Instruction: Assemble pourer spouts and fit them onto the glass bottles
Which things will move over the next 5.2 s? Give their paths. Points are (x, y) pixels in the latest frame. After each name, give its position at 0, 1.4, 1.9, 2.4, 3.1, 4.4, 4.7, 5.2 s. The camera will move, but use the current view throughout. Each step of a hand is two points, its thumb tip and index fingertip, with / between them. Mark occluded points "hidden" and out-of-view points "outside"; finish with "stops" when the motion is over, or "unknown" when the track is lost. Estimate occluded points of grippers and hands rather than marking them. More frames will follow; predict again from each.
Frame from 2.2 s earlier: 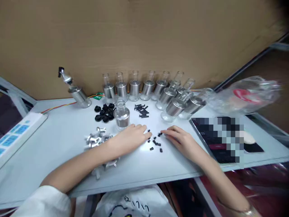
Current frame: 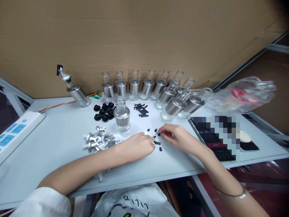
left hand: (147, 146)/(147, 148) (151, 149)/(146, 150) (151, 141)/(151, 142) (151, 141)/(151, 142) (142, 137)/(144, 141) (137, 145)/(145, 131) (132, 148)/(139, 138) (135, 145)/(139, 138)
right hand: (162, 133)/(158, 134) (162, 151)/(160, 149) (166, 148)/(162, 148) (163, 143)/(158, 143) (162, 144)/(159, 146) (167, 126)/(151, 125) (156, 123)/(142, 132) (157, 128)/(145, 138)

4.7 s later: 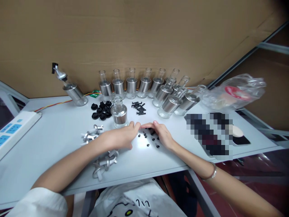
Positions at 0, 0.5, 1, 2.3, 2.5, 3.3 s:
left hand: (130, 145)/(137, 135) (132, 143)/(137, 135) (140, 136)/(140, 136) (146, 146)/(149, 137) (143, 148)/(149, 135) (128, 113)/(124, 106)
right hand: (153, 120)/(139, 129) (154, 124)/(142, 135) (158, 125)/(147, 132) (149, 141)/(147, 126) (149, 145)/(149, 126) (125, 122)/(125, 104)

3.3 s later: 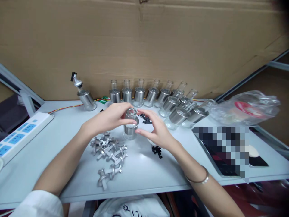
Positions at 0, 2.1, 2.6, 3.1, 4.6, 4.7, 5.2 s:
glass bottle with steel sleeve: (131, 125) (123, 119) (103, 119) (82, 118) (87, 118) stops
silver pourer spout: hidden hidden hidden (96, 119) (141, 142) (141, 144) (140, 139)
right hand: (134, 131)/(135, 113) (118, 126)/(123, 111) unknown

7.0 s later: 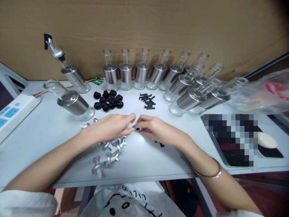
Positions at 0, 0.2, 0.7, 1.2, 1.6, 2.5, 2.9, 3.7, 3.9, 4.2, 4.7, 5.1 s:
silver pourer spout: (131, 126) (132, 122) (134, 123) (145, 108) (145, 123) (135, 118) (136, 119) (137, 124) stops
small black spout cap: (138, 128) (139, 127) (141, 123) hidden hidden (146, 112) (147, 109) (143, 117) stops
left hand: (130, 129)/(131, 126) (129, 127)/(134, 120) (128, 127)/(136, 117) (135, 116)/(135, 103) (140, 123)/(146, 123) (138, 117)/(137, 117) (139, 122)/(136, 123) (140, 123)/(138, 127) (140, 122)/(138, 126) (141, 123)/(139, 127) (141, 123)/(140, 127) (138, 132)/(139, 116)
right hand: (140, 131)/(134, 133) (141, 129)/(138, 131) (139, 125)/(135, 124) (152, 110)/(150, 109) (148, 125)/(146, 124) (143, 116)/(144, 114) (145, 113)/(146, 109) (143, 120)/(142, 118) (143, 120)/(142, 118) (142, 121)/(141, 120) (142, 120)/(141, 119) (143, 119)/(143, 117)

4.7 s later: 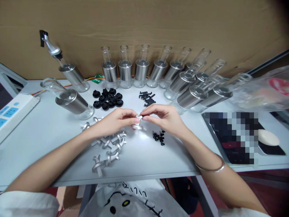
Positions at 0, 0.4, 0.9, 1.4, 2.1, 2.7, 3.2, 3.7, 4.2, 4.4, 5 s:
left hand: (141, 121)/(140, 125) (138, 130)/(139, 115) (130, 125)/(135, 125) (137, 136)/(139, 123) (135, 135)/(140, 125) (136, 137)/(140, 127) (136, 137)/(140, 129) (136, 133)/(139, 122) (135, 135)/(139, 125) stops
right hand: (142, 119)/(141, 118) (143, 118)/(143, 115) (141, 120)/(141, 118) (143, 117)/(144, 114) (146, 114)/(139, 112) (146, 119)/(138, 119) (146, 119)/(139, 119) (144, 112)/(138, 114) (143, 115)/(142, 120) (143, 115)/(144, 122) (143, 113)/(150, 124)

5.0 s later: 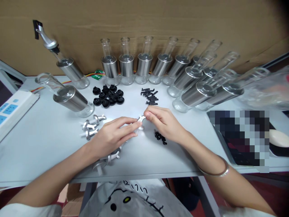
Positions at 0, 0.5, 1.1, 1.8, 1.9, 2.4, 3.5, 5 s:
silver pourer spout: (141, 122) (141, 121) (142, 121) (147, 109) (146, 110) (143, 117) (142, 122) (139, 123)
black ribbed stopper: hidden hidden (105, 105) (122, 110) (125, 112) (131, 120) (130, 119) (130, 123)
left hand: (135, 133)/(141, 125) (129, 123)/(133, 115) (103, 104)/(107, 104) (116, 109)/(115, 107) (119, 112)/(117, 110) (124, 121)/(124, 117) (130, 124)/(129, 115) (133, 129)/(132, 123)
right hand: (144, 111)/(152, 123) (144, 112)/(144, 120) (145, 113)/(145, 120) (152, 105)/(153, 110) (151, 107)/(152, 112) (147, 113)/(147, 116) (144, 123)/(141, 123) (141, 126)/(136, 124)

